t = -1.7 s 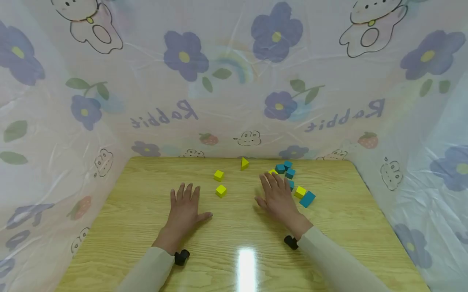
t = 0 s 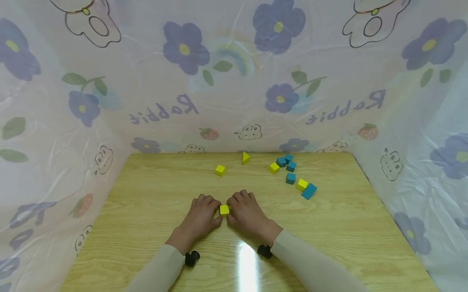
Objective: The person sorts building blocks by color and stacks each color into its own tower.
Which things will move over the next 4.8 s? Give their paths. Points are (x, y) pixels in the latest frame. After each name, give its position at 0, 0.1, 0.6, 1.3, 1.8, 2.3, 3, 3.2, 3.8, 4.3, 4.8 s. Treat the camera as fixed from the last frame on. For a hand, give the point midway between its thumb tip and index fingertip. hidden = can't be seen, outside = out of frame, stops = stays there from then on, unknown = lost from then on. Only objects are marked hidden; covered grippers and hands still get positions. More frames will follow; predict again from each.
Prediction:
yellow cube block: (220, 170) (220, 170) (220, 170) (220, 170) (220, 170) (220, 170) (220, 170) (220, 170) (219, 170) (238, 170) (246, 175)
right hand: (231, 211) (231, 211) (227, 211) (227, 210) (227, 210) (228, 206) (230, 173) (228, 173) (227, 173) (244, 172) (253, 176)

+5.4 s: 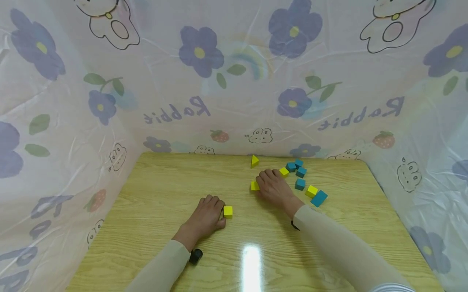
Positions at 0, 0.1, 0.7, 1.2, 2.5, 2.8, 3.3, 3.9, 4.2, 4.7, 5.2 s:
yellow cube block: (254, 186) (254, 188) (251, 201) (242, 210) (237, 211) stops
yellow cube block: (284, 172) (284, 172) (284, 172) (284, 172) (284, 172) (284, 172) (284, 172) (282, 172) (281, 172) (279, 172) (271, 174)
right hand: (261, 187) (261, 189) (257, 203) (249, 212) (243, 207) (265, 177) (290, 176) (290, 177) (289, 177) (287, 176) (279, 178)

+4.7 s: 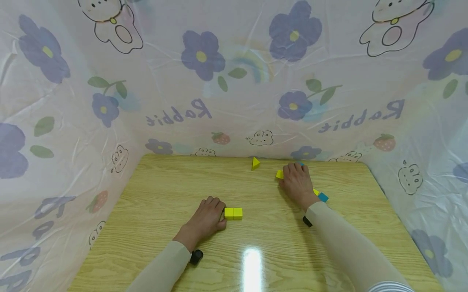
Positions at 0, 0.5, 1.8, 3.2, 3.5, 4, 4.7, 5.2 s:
yellow cube block: (280, 174) (272, 176) (228, 208) stops
right hand: (288, 178) (280, 180) (235, 208) (236, 210) (236, 210) (236, 210) (239, 202) (266, 189)

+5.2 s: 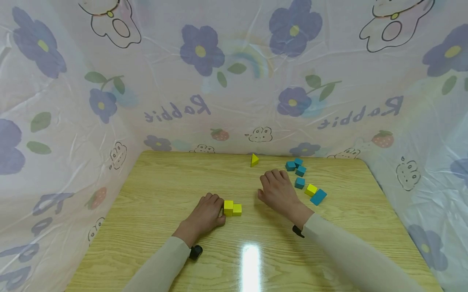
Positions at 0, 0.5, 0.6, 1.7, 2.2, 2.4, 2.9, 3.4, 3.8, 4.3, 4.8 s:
yellow cube block: (311, 190) hidden hidden (309, 190) (302, 189) (296, 188) (286, 188) (276, 189) (263, 193) (245, 201) (237, 205)
right hand: (266, 186) (296, 188) (300, 190) (316, 194) (310, 193) (305, 192) (293, 191) (284, 190) (270, 195) (250, 203) (244, 205)

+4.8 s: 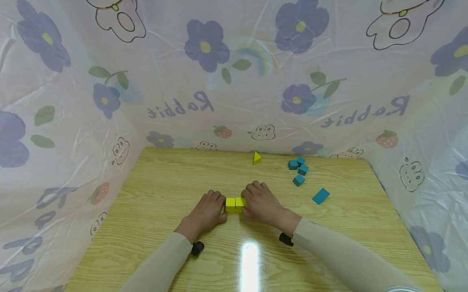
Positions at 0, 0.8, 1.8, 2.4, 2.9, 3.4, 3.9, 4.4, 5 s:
yellow triangular block: (257, 157) (257, 157) (257, 157) (255, 158) (254, 158) (249, 164) (247, 170) (247, 171) (249, 177)
right hand: (246, 203) (245, 204) (262, 165) (260, 164) (259, 163) (256, 170) (256, 173) (256, 173) (258, 178)

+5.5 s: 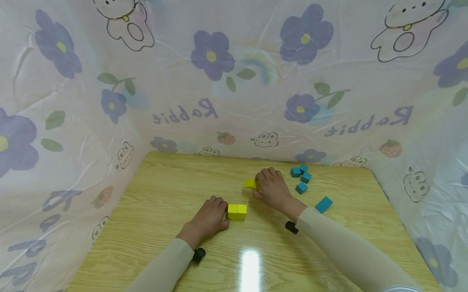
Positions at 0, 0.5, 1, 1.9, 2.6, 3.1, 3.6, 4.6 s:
yellow triangular block: (251, 184) (241, 197) (236, 205) stops
right hand: (259, 186) (249, 199) (244, 206) (243, 207) (243, 208) (243, 207) (243, 207) (260, 204)

